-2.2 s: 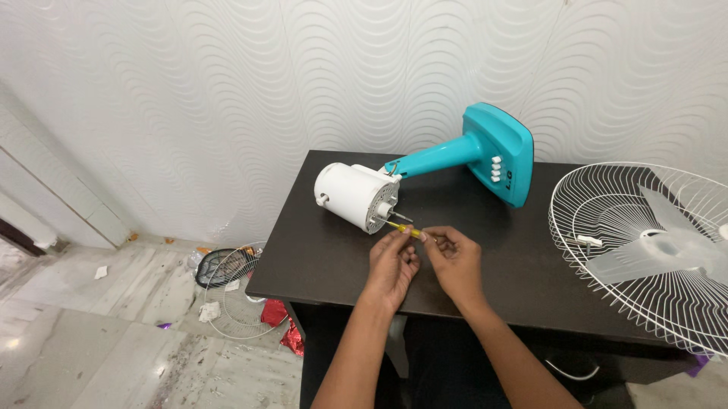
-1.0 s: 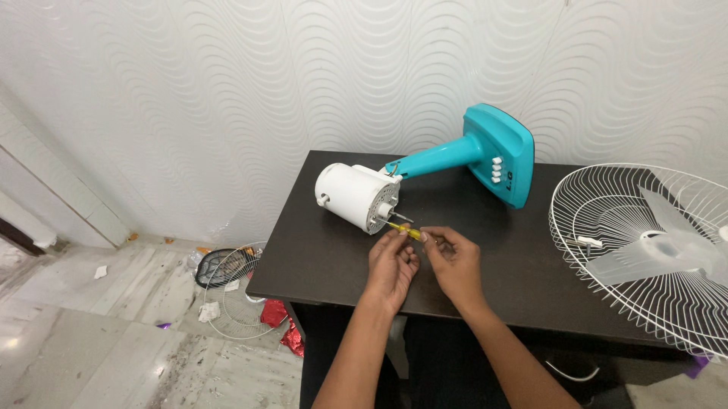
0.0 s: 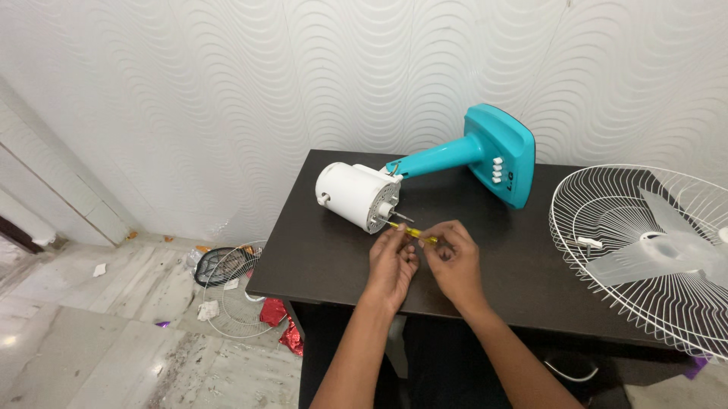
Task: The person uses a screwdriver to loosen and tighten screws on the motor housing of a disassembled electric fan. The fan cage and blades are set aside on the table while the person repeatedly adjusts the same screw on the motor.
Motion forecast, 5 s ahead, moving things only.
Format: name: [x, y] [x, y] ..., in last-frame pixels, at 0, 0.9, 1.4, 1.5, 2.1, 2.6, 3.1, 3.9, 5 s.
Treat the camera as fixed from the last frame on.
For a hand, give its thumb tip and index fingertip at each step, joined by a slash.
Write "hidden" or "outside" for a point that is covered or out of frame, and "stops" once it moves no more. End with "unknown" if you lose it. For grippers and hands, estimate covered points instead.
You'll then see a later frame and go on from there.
yellow-handled screwdriver: [408, 231] [401, 261] hidden hidden hidden hidden hidden hidden [391, 245]
left hand: [401, 227]/[404, 228] [400, 239]/[407, 239] [348, 197]/[322, 174] [347, 198]/[319, 173] [346, 197]/[320, 173] [345, 197]/[320, 173] [344, 197]/[320, 175] [344, 196]/[321, 174] [367, 220]/[387, 220]
right hand: [423, 242]/[420, 234] [427, 238]/[417, 235] [382, 236]/[384, 223] [378, 226]/[380, 214] [375, 223]/[378, 215] [375, 224]/[379, 214] [376, 222]/[381, 214] [376, 222]/[376, 216] [399, 258]/[397, 240]

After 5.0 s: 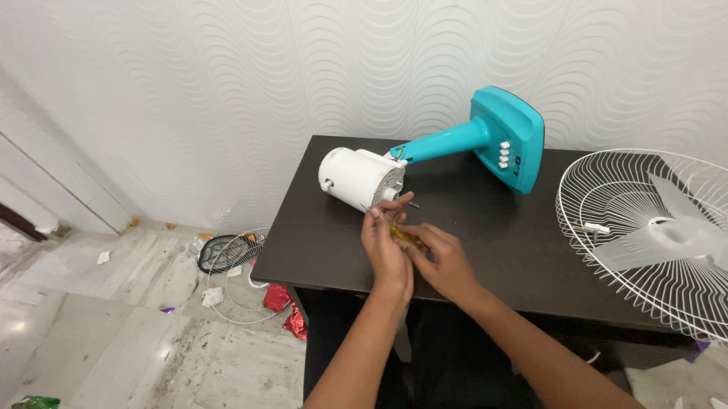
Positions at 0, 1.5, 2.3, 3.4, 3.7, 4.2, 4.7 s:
yellow-handled screwdriver: [397, 232] [416, 221] stops
left hand: [373, 207]/[393, 207] [407, 213]/[415, 211] stops
right hand: [405, 245]/[403, 227] [420, 232]/[420, 217] [429, 229]/[428, 215] stops

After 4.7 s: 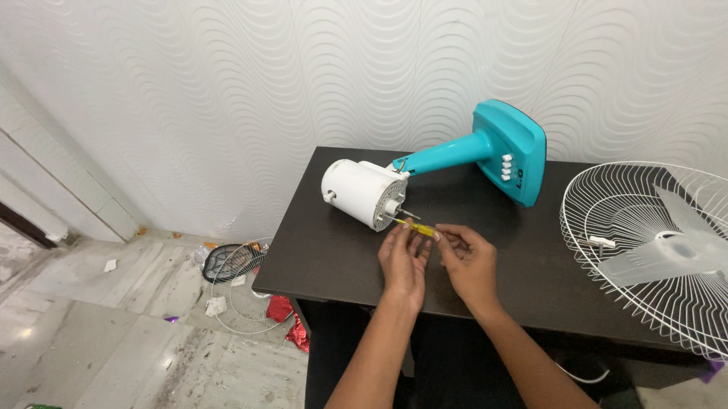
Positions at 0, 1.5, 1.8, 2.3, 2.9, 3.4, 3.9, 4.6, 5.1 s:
left hand: [406, 224]/[412, 222] [409, 225]/[414, 219] [411, 221]/[414, 221] [411, 221]/[416, 222] [409, 225]/[412, 218] [410, 226]/[411, 217] [410, 227]/[410, 218] [416, 231]/[426, 224] [333, 191]/[325, 187]
right hand: [436, 237]/[435, 227] [436, 238]/[435, 229] [434, 240]/[435, 225] [434, 244]/[432, 227] [430, 241]/[432, 225] [431, 239]/[432, 229] [433, 236]/[433, 232] [431, 238]/[433, 228] [429, 214]/[428, 205]

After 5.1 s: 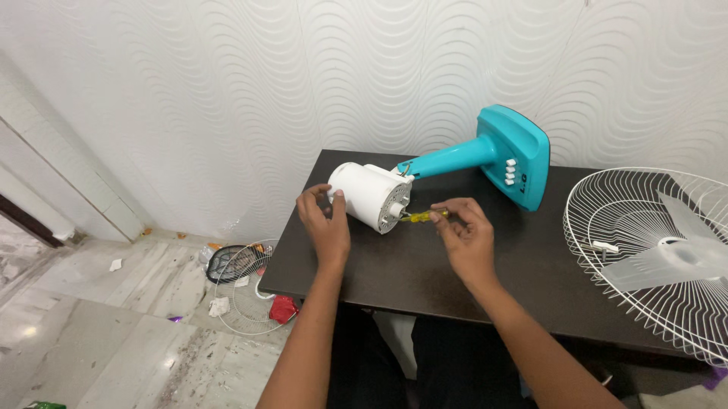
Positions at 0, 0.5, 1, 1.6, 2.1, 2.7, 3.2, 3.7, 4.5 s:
yellow-handled screwdriver: [417, 217] [414, 198] [410, 195] [404, 190] [406, 183] [399, 189] [410, 199] [415, 220] [411, 216]
left hand: [339, 193]/[330, 190] [351, 189]/[327, 177] stops
right hand: [434, 217]/[433, 208] [426, 189]/[424, 183] [417, 184]/[418, 179] [406, 177]/[409, 175] [408, 161]/[406, 164] [397, 171]/[400, 170] [401, 207]/[405, 199] [393, 227]/[390, 215] [390, 227]/[389, 214]

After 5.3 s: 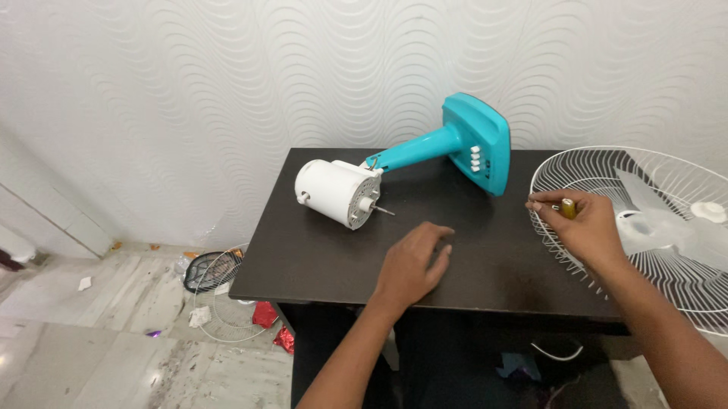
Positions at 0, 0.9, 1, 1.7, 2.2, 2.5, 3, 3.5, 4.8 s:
yellow-handled screwdriver: [565, 208] [574, 204] [573, 204] [573, 201] [502, 207] [439, 228] [400, 210] stops
small metal screw: [530, 203] [553, 214] [552, 214] [556, 217] [553, 225] stops
left hand: [445, 250]/[444, 234] [482, 268]/[481, 240] [482, 268]/[481, 240] [481, 268]/[480, 240] [431, 229]/[418, 206] [372, 207]/[353, 173] [365, 209]/[352, 176] [359, 202]/[352, 176] unknown
right hand: [532, 206]/[530, 198] [549, 213]/[554, 209] [547, 214]/[554, 209] [552, 213]/[558, 202] [484, 204]/[471, 210] [448, 208]/[432, 221] [402, 213]/[396, 207] [399, 214]/[394, 209] [397, 216]/[393, 201]

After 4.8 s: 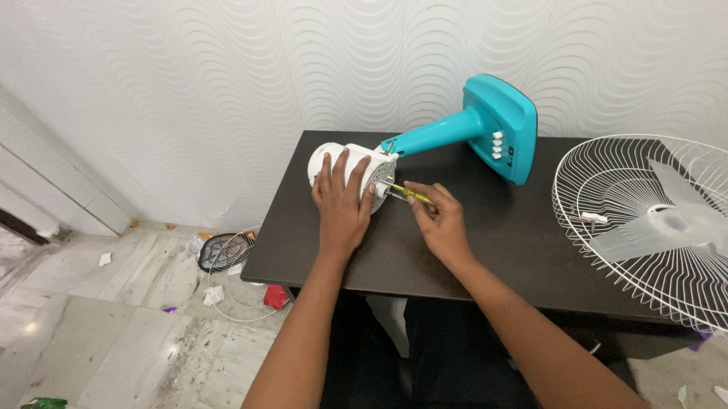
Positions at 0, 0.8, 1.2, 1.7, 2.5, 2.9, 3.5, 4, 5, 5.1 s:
right hand: [410, 201]/[407, 186] [421, 197]/[413, 184] [422, 197]/[426, 176] [438, 199]/[439, 191] [432, 204]/[432, 196] [436, 199]/[436, 188] [435, 202]/[438, 189] [438, 199]/[439, 189] [442, 198]/[442, 185] [438, 201]/[436, 192]

